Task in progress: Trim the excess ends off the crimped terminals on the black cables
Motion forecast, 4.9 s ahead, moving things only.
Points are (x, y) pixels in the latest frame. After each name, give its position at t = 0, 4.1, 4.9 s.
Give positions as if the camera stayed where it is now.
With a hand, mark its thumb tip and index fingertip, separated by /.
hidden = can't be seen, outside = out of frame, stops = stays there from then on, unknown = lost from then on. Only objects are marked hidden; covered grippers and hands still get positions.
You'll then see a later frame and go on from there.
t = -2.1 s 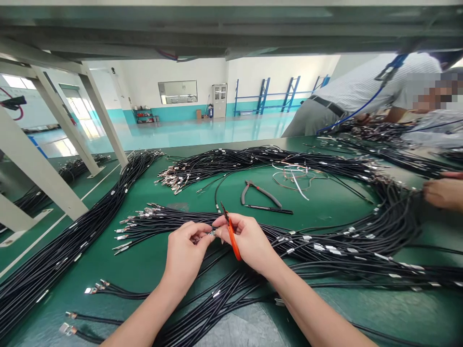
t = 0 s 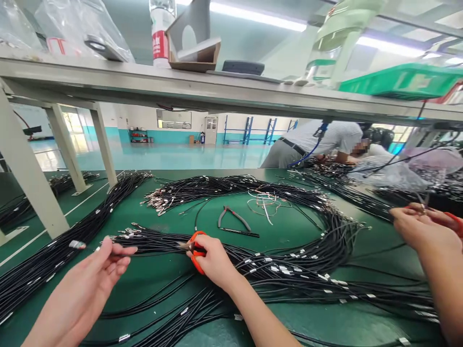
orange-handled scissors: (194, 249) (176, 239) (187, 228)
right hand: (195, 255)/(190, 255) (186, 236)/(179, 235) (195, 229)/(188, 230)

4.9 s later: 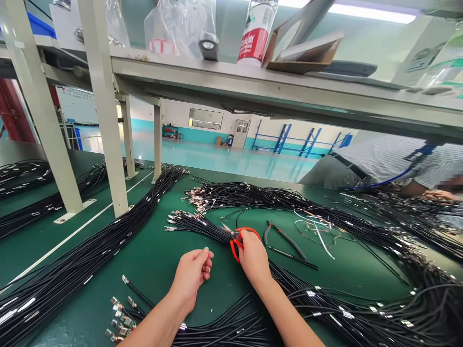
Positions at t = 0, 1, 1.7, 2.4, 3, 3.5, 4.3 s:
orange-handled scissors: (236, 239) (238, 258) stops
black cable with metal terminals: (221, 258) (224, 272) (223, 268) (222, 268) (222, 266) stops
left hand: (211, 246)/(213, 254) (235, 269)/(232, 283) (230, 266)/(228, 264) (229, 269)/(226, 268) (229, 267)/(226, 267) (227, 263)/(226, 264) (226, 263)/(224, 263)
right hand: (244, 243)/(237, 242) (222, 254)/(228, 251) (226, 250)/(231, 247) (229, 254)/(233, 249) (224, 253)/(230, 248) stops

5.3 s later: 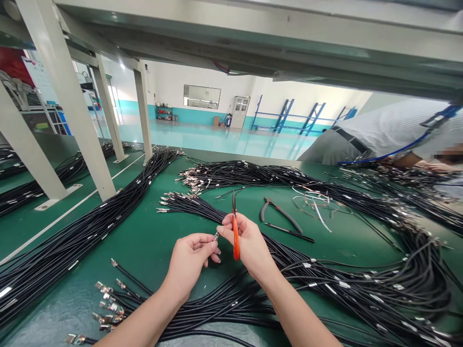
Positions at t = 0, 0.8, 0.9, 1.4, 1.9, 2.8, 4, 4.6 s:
orange-handled scissors: (236, 232) (234, 233) (233, 233) (225, 239) (219, 242) (221, 241) (225, 261) (247, 219)
black cable with metal terminals: (215, 242) (217, 261) (215, 259) (205, 238) (203, 241) (203, 239) (203, 271) (213, 301)
left hand: (219, 240)/(219, 241) (219, 240)/(220, 241) (215, 237)/(216, 234) (208, 230)/(208, 227) (208, 229)/(208, 227) (204, 225)/(206, 223) (200, 255)/(201, 273) (184, 302)/(195, 309)
right hand: (218, 226)/(224, 225) (216, 227)/(221, 224) (215, 226)/(219, 223) (207, 233)/(211, 230) (205, 242)/(209, 237) (205, 241)/(207, 233) (209, 277)/(209, 262) (251, 221)/(247, 220)

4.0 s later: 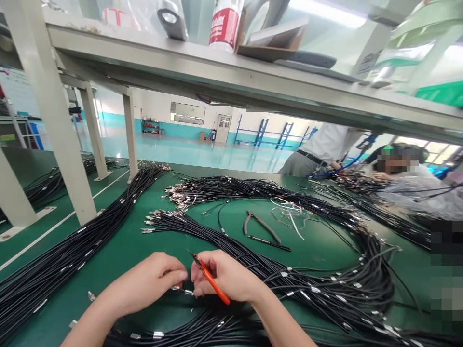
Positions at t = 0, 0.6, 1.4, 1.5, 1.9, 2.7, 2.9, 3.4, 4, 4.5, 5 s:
orange-handled scissors: (210, 279) (230, 233) (246, 231) (245, 231) (234, 270) (238, 266) (235, 265) (218, 249) (227, 242) stops
black cable with metal terminals: (188, 291) (198, 322) (192, 311) (192, 311) (192, 311) (192, 311) (192, 311) hidden hidden hidden hidden
black cable with metal terminals: hidden hidden (219, 212) (216, 220) (177, 281) (190, 262) (167, 274) (194, 268) (181, 285) (196, 260) (199, 259)
left hand: (186, 275)/(187, 294) (169, 328)/(180, 335) (198, 255)/(198, 264) (188, 239)/(192, 246) (163, 233)/(164, 226) (155, 232)/(160, 234) (157, 226)/(160, 227) (208, 260)/(210, 281) (203, 257)/(206, 261) (204, 260)/(201, 265) (204, 259)/(207, 254)
right hand: (194, 297)/(194, 281) (233, 235)/(230, 234) (233, 225)/(236, 220) (229, 232)/(232, 227) (221, 289)/(225, 279) (226, 286)/(230, 276) (219, 273)/(222, 268) (199, 242)/(203, 239) (208, 237)/(212, 234) (203, 241)/(206, 238) (205, 244)/(207, 235)

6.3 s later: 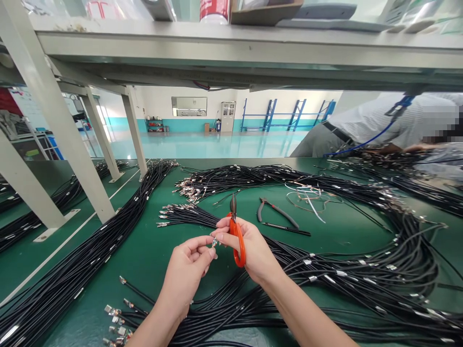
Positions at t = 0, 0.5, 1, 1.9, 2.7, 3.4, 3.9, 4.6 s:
orange-handled scissors: (236, 232) (236, 233) (234, 233) (232, 234) (207, 248) (216, 239) (208, 240) (204, 246)
black cable with metal terminals: (211, 248) (211, 247) (210, 244) (195, 272) (199, 280) (194, 273) (195, 272) (206, 242)
thin black pen-like tool: (287, 228) (287, 228) (287, 228) (287, 228) (287, 228) (287, 228) (287, 228) (281, 220)
left hand: (218, 247)/(217, 239) (219, 246)/(219, 254) (216, 241)/(218, 244) (213, 242)/(214, 239) (200, 235)/(199, 232) (195, 237)/(195, 231) (204, 241)/(204, 233) (208, 237)/(212, 234)
right hand: (216, 233)/(218, 226) (218, 232)/(219, 224) (217, 230)/(218, 224) (215, 228)/(216, 224) (211, 248)/(211, 248) (217, 239)/(218, 240) (204, 251)/(206, 243) (280, 220)/(277, 222)

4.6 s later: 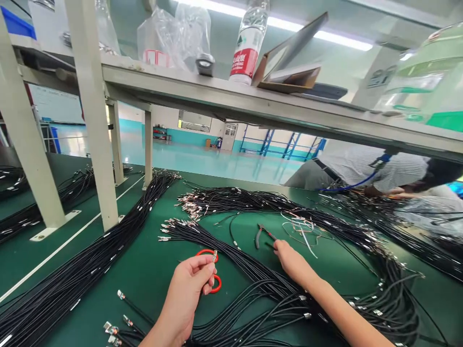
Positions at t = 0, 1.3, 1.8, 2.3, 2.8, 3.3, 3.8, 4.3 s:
thin black pen-like tool: (279, 251) (220, 268) (222, 268) (223, 268) stops
right hand: (277, 250)/(274, 252) (219, 269)/(213, 246) (221, 269)/(212, 247) (222, 269)/(211, 249) (222, 269)/(210, 252) (222, 269)/(211, 250) (223, 266)/(214, 247) (222, 269)/(212, 249)

